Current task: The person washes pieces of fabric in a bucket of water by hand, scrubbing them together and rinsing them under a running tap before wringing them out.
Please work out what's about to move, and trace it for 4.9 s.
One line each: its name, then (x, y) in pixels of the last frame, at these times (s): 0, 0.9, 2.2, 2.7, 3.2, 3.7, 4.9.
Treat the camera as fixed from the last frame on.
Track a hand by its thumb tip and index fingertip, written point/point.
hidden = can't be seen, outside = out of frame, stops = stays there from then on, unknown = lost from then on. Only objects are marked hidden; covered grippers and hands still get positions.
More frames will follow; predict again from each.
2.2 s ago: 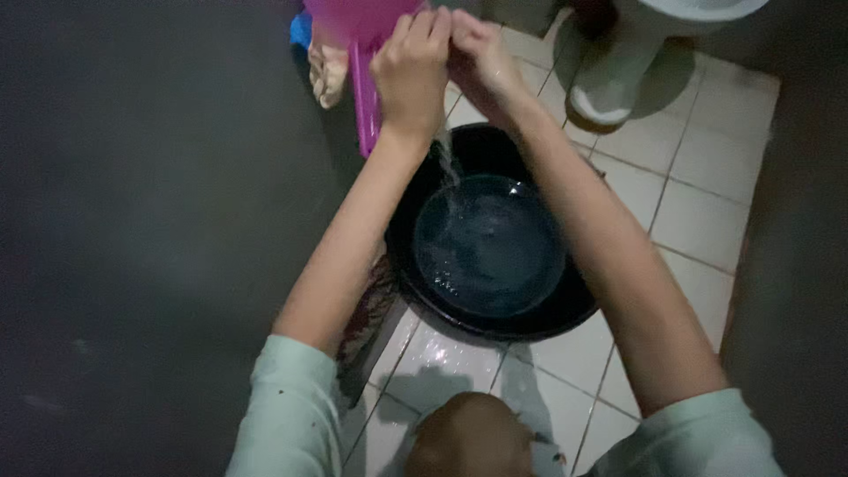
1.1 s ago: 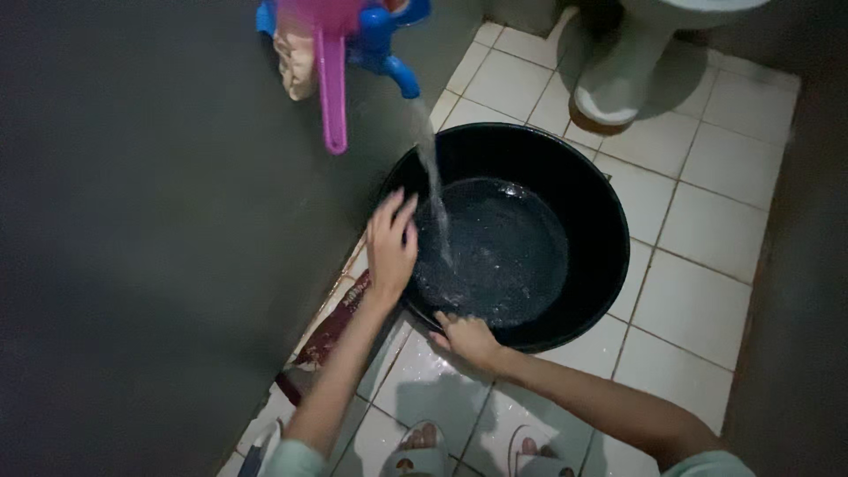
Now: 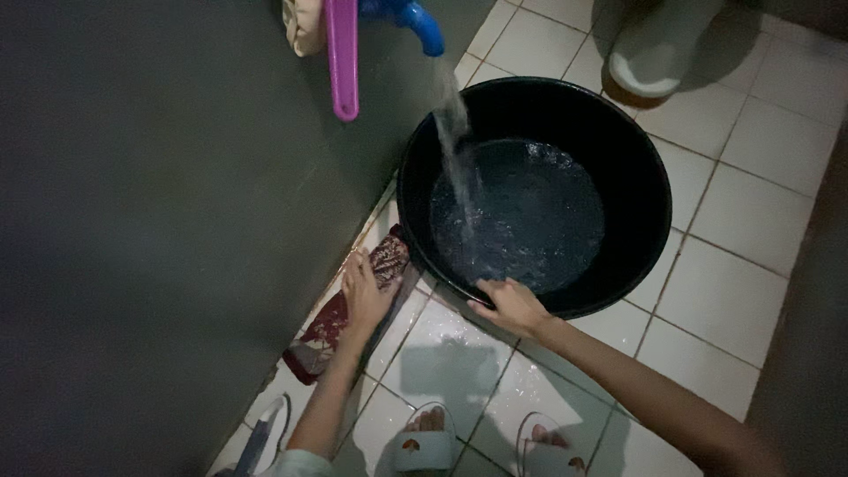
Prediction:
gray and red patterned cloth mat: (350, 310) (367, 349) (557, 219) (566, 220) (604, 218) (586, 251) (539, 235)
left hand: (401, 279)/(362, 245) (384, 330)/(365, 304) (478, 180)/(487, 182) (502, 206)/(472, 202) (449, 205)/(439, 208) (419, 198)/(418, 192) (428, 190)/(420, 170)
right hand: (472, 306)/(479, 285) (465, 283)/(472, 265) (547, 202)/(547, 200) (556, 170)/(554, 180) (646, 162)/(648, 167) (645, 223)/(647, 217) (578, 227)/(591, 220)

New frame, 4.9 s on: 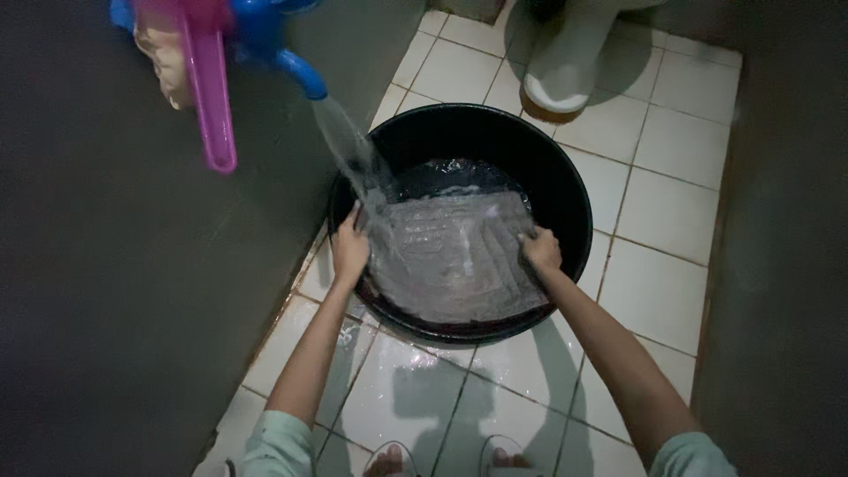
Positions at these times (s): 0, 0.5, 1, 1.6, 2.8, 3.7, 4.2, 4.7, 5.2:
black plastic basin: (460, 223) (460, 223) (460, 243) (453, 266) stops
gray and red patterned cloth mat: (453, 258) (451, 254) (447, 269) (447, 290) (457, 306) (451, 304) (454, 284) stops
left hand: (368, 222)/(358, 203) (390, 259)/(379, 239) (381, 276)/(373, 259) (384, 271)/(365, 249) (423, 266)/(397, 238) (399, 240)/(398, 240) (418, 249)/(378, 221) (427, 256)/(406, 228) (427, 267)/(416, 239)
right hand: (520, 236)/(532, 228) (499, 264)/(520, 241) (494, 287)/(514, 253) (492, 253)/(527, 218) (472, 264)/(487, 250) (447, 238)/(459, 242) (472, 234)/(505, 204) (449, 233)/(460, 203) (436, 280)/(437, 247)

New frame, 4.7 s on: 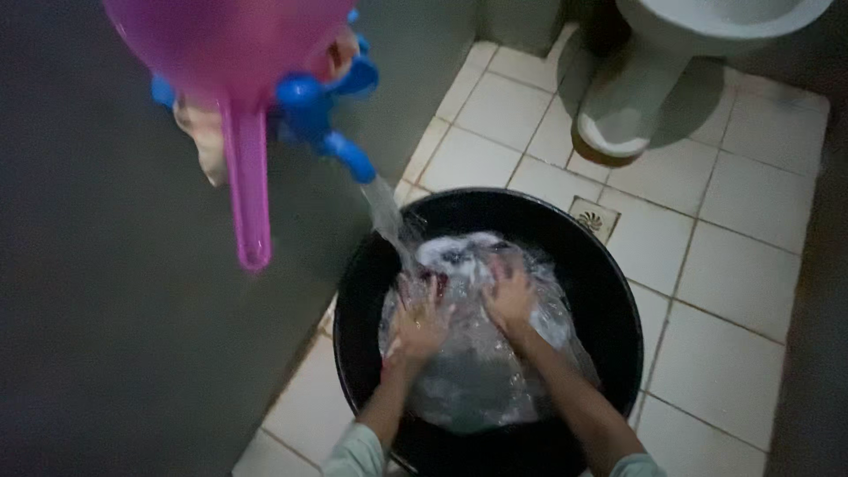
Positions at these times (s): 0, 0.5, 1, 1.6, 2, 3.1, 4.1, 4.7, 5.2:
left hand: (454, 310)/(434, 278) (452, 321)/(444, 289) (402, 312)/(393, 291) (383, 298)/(395, 299) (387, 297)/(399, 298) (513, 336)/(501, 317) (492, 315)/(465, 282) (500, 343)/(485, 298) (493, 343)/(473, 306)
right hand: (480, 287)/(495, 256) (461, 339)/(466, 301) (461, 330)/(468, 305) (480, 296)/(490, 266) (439, 349)/(440, 313) (527, 321)/(562, 312) (529, 318)/(559, 312) (526, 321)/(564, 303) (517, 320)/(540, 291)

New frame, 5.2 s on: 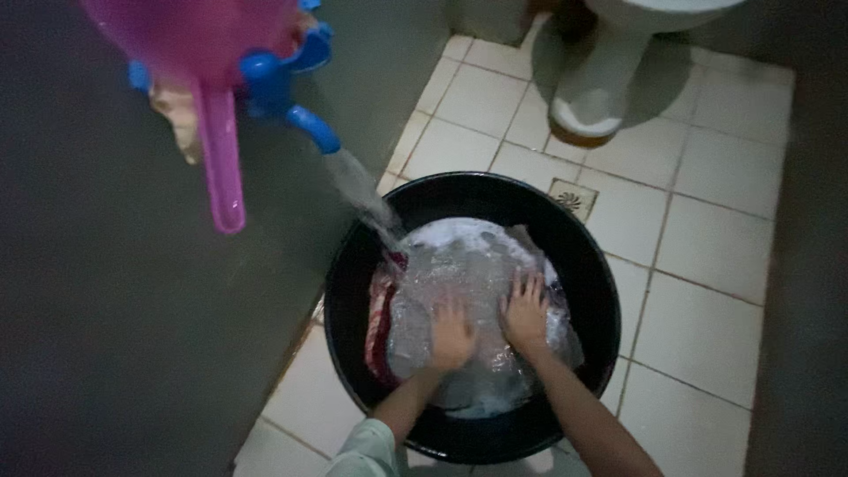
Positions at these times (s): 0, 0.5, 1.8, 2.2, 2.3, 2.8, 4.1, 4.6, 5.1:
gray and red patterned cloth mat: (466, 321) (463, 321) (468, 319) (461, 323) (464, 331) (485, 299) (468, 324) (480, 311) (485, 328)
left hand: (481, 322)/(460, 289) (426, 295)/(416, 267) (472, 312)/(448, 279) (476, 372)/(467, 326) (476, 368)/(465, 331) (438, 301)/(415, 295) (407, 290)/(363, 258) (456, 250)/(430, 232) (445, 271)/(437, 262)
right hand: (503, 299)/(524, 270) (483, 310)/(493, 282) (486, 310)/(504, 277) (521, 301)/(550, 301) (526, 300)/(533, 303) (485, 248)/(492, 220) (508, 289)/(560, 265) (469, 268)/(486, 240) (472, 276)/(479, 255)

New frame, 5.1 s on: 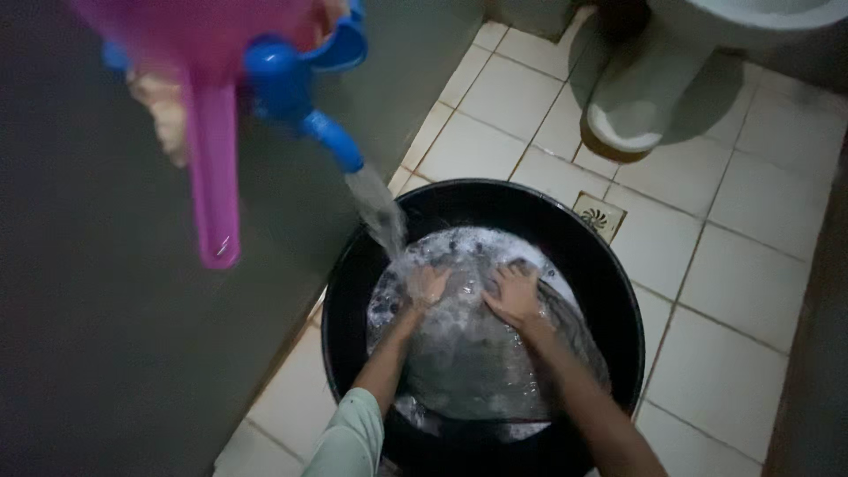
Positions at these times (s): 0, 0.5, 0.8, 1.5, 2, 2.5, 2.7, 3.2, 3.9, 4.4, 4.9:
gray and red patterned cloth mat: (488, 342) (480, 345) (521, 309) (478, 324) (466, 339) (469, 316) (468, 324) (469, 351) (477, 346) (474, 349) (481, 350)
left hand: (451, 277)/(443, 265) (424, 315)/(391, 288) (439, 311)/(430, 308) (395, 283)/(394, 283) (432, 288)/(392, 266) (466, 254)/(449, 233) (458, 249)/(446, 245) (412, 299)/(385, 270) (420, 287)/(415, 273) (388, 289)/(375, 289) (437, 288)/(422, 268)
right hand: (479, 287)/(490, 264) (535, 288)/(536, 283) (539, 258)/(552, 228) (512, 279)/(523, 255) (507, 288)/(566, 267) (478, 261)/(499, 234) (480, 259)/(489, 247) (536, 270)/(545, 269) (508, 270)/(492, 259) (531, 273)/(539, 262) (461, 300)/(484, 250)

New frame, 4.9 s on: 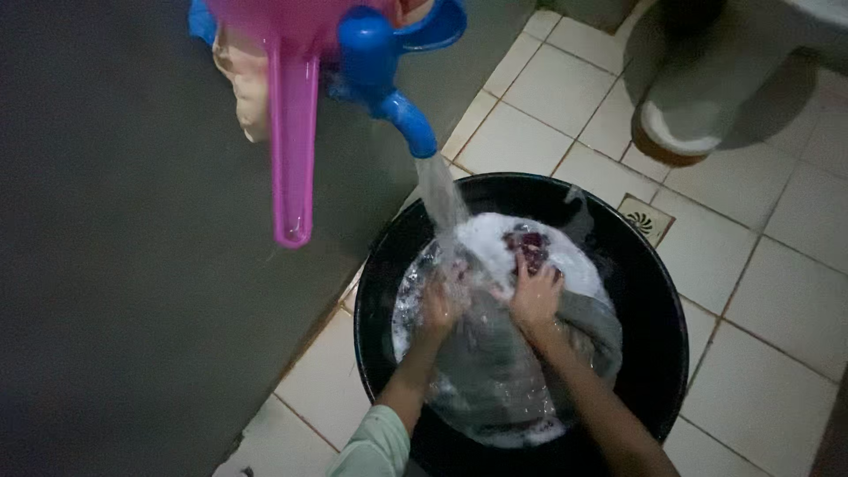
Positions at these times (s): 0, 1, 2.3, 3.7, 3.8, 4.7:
gray and red patterned cloth mat: (510, 348) (487, 349) (491, 332) (554, 250) (543, 267) (505, 328)
left hand: (469, 281)/(455, 260) (452, 260)/(466, 257) (494, 260)/(485, 240) (466, 300)/(501, 308) (457, 293)/(501, 299) (482, 283)/(439, 238)
right hand: (492, 295)/(521, 247) (480, 282)/(487, 268) (509, 266)/(510, 247) (680, 223)/(624, 197) (668, 232)/(618, 204) (543, 284)/(602, 273)

